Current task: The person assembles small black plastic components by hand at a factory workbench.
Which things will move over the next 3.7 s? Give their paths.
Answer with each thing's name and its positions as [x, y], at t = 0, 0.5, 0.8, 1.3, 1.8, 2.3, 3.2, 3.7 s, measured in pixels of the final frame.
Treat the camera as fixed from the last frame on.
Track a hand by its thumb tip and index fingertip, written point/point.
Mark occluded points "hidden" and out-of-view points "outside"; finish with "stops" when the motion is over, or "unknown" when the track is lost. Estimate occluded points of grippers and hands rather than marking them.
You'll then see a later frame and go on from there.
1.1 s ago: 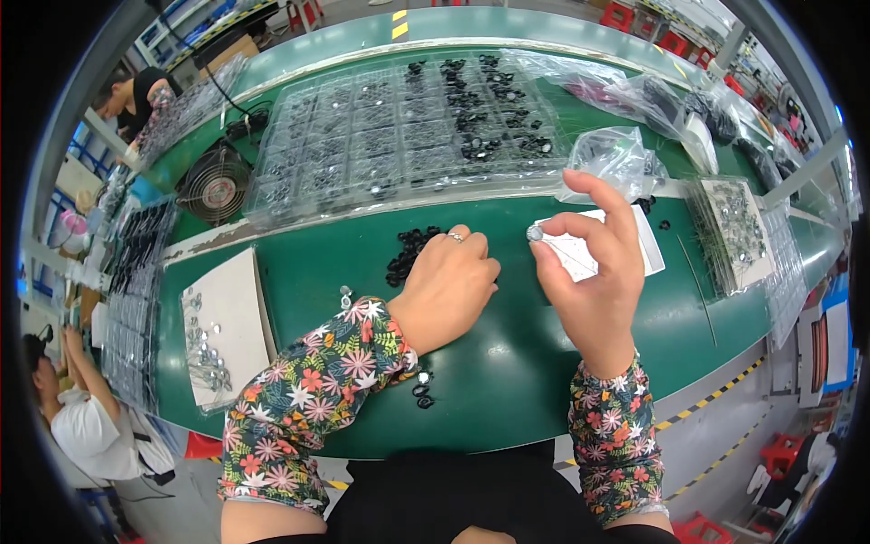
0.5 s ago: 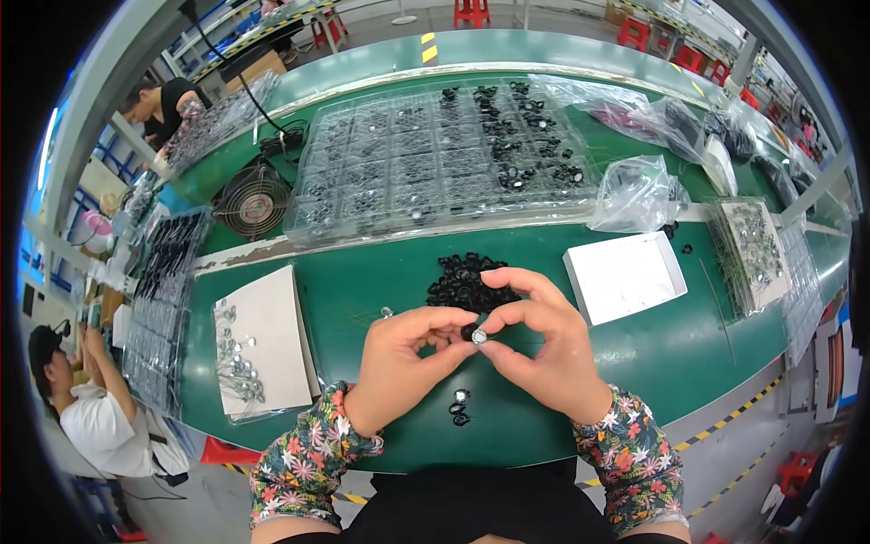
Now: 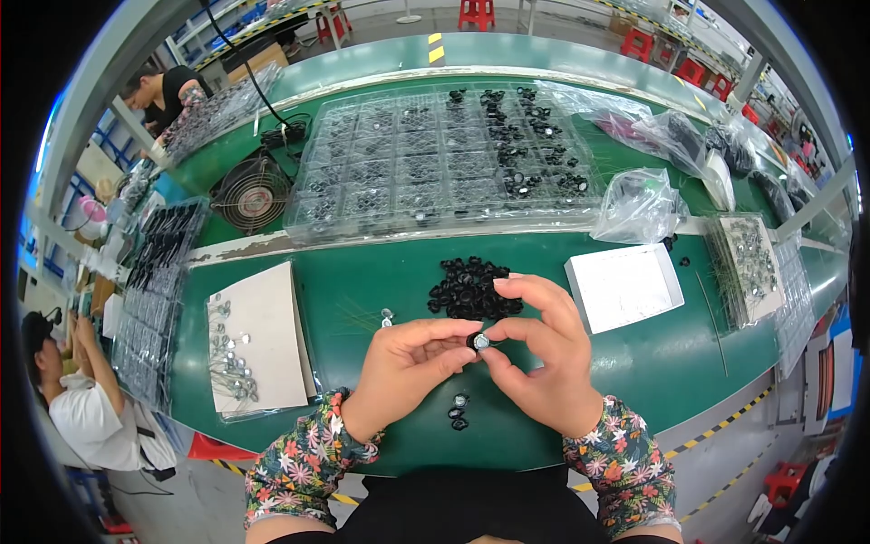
small silver disc with wire leads: [481, 341] [478, 341] [478, 341] [475, 343] [474, 344] hidden hidden [465, 332]
right hand: [497, 349]/[504, 336] [496, 350]/[503, 338] [500, 349]/[504, 337] [496, 350]/[502, 341] [486, 350]/[498, 342] [485, 353]/[497, 342] [478, 347]/[493, 340] [490, 341]/[491, 330]

